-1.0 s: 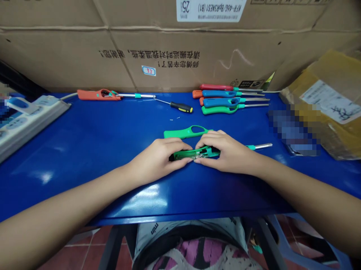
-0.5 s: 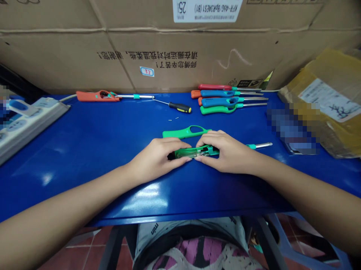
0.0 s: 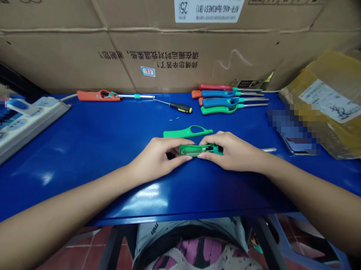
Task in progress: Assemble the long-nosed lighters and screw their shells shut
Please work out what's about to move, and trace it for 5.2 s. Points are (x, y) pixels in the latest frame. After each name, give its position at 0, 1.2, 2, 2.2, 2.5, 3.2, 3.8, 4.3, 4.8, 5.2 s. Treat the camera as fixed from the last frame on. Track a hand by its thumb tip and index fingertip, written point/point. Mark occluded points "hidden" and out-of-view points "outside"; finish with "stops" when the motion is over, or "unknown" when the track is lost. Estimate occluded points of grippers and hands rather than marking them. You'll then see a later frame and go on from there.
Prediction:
small teal trigger piece: (213, 149) (212, 148) (211, 149) (212, 149) (212, 149) (202, 147) stops
left hand: (192, 159)/(196, 147) (189, 155)/(192, 146) (192, 158)/(195, 148) (191, 157)/(195, 148) (193, 157)/(196, 148) (184, 149)/(191, 146) stops
right hand: (198, 156)/(200, 155) (208, 157)/(202, 146) (197, 154)/(194, 151) (197, 154)/(195, 152) (198, 155)/(196, 155) (232, 151)/(235, 152) (227, 142)/(230, 147) (224, 143)/(230, 146) (216, 145)/(220, 143) (215, 144)/(218, 143)

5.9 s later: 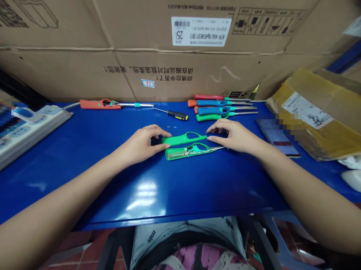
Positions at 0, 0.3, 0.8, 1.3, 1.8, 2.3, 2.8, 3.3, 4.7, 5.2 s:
green lighter shell cover: (183, 139) (183, 140) (186, 139) (188, 146) (188, 152) (188, 152) (186, 151) (186, 151) (186, 149) (183, 140)
left hand: (172, 144)/(172, 137) (172, 147)/(173, 137) (173, 145)/(174, 136) (180, 156)/(180, 145) (179, 160)/(179, 153) (179, 162)/(180, 152) (178, 160)/(178, 152) (177, 160)/(178, 152) (178, 158)/(178, 150) (176, 149)/(174, 143)
right hand: (208, 139)/(207, 135) (206, 139)/(207, 138) (206, 140)/(208, 138) (212, 145)/(212, 142) (211, 150)/(213, 148) (212, 150)/(213, 149) (210, 149)/(211, 149) (210, 149)/(211, 149) (210, 148)/(209, 147) (208, 140)/(204, 136)

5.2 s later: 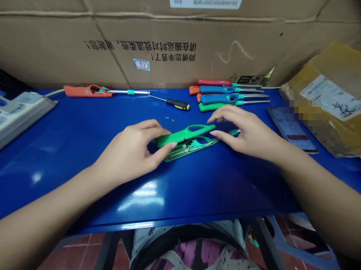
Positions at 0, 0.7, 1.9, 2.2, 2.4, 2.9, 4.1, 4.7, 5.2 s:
green lighter shell cover: (183, 134) (173, 127) stops
small teal trigger piece: (196, 143) hidden (196, 144) (196, 144) (195, 143) (195, 142) (199, 128) stops
left hand: (175, 144)/(173, 137) (178, 143)/(177, 132) (182, 153)/(186, 145) (182, 153)/(188, 145) (183, 152)/(188, 144) (184, 152)/(187, 143) (185, 155)/(190, 145) (185, 156)/(189, 145) (186, 157)/(192, 148)
right hand: (213, 134)/(209, 129) (202, 159)/(188, 141) (200, 150)/(199, 148) (197, 148)/(199, 149) (197, 147)/(199, 148) (199, 143)/(199, 146) (203, 151)/(203, 154) (200, 150)/(199, 152) (199, 153)/(198, 157)

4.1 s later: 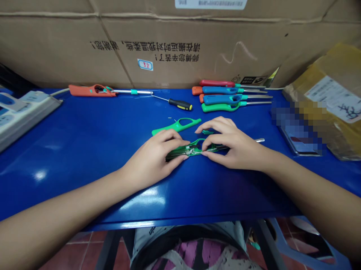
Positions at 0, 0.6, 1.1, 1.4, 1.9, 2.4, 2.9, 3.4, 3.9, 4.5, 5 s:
left hand: (188, 155)/(192, 145) (187, 156)/(192, 146) (189, 157)/(194, 148) (189, 159)/(195, 149) (188, 158)/(194, 149) (187, 158)/(193, 149) (188, 160)/(193, 149) (188, 160)/(195, 147) (187, 157)/(196, 147) (182, 154)/(201, 151) (182, 156)/(200, 151)
right hand: (206, 152)/(206, 154) (203, 151)/(202, 153) (202, 154)/(200, 157) (203, 156)/(201, 158) (204, 157)/(202, 156) (204, 156)/(204, 156) (206, 155)/(206, 157) (206, 153)/(206, 156) (208, 150)/(206, 142) (206, 153)/(200, 144) (206, 151)/(200, 145)

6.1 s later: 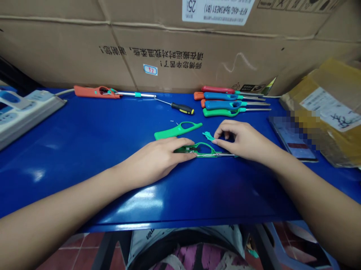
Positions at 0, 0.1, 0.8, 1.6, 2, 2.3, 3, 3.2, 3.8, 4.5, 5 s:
small teal trigger piece: (209, 137) (213, 139) (205, 152) (202, 151) (202, 152) (201, 152) stops
right hand: (214, 141)/(217, 141) (217, 142)/(221, 143) (214, 151)/(216, 155) (211, 153)/(214, 157) (212, 153)/(215, 158) (210, 154)/(213, 159) (209, 153)/(212, 157) (209, 154)/(212, 159) (210, 154)/(212, 159) (209, 154)/(213, 159) (206, 155)/(210, 157)

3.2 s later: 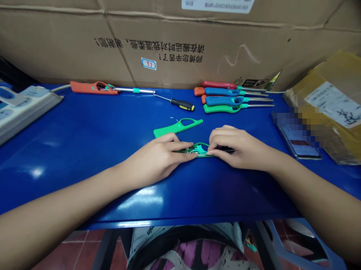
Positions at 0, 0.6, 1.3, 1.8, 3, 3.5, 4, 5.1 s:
right hand: (210, 152)/(213, 156) (211, 151)/(213, 156) (209, 152)/(214, 157) (207, 153)/(211, 155) (209, 159)/(209, 159) (211, 159)/(211, 163) (212, 159)/(217, 164) (210, 160)/(209, 159)

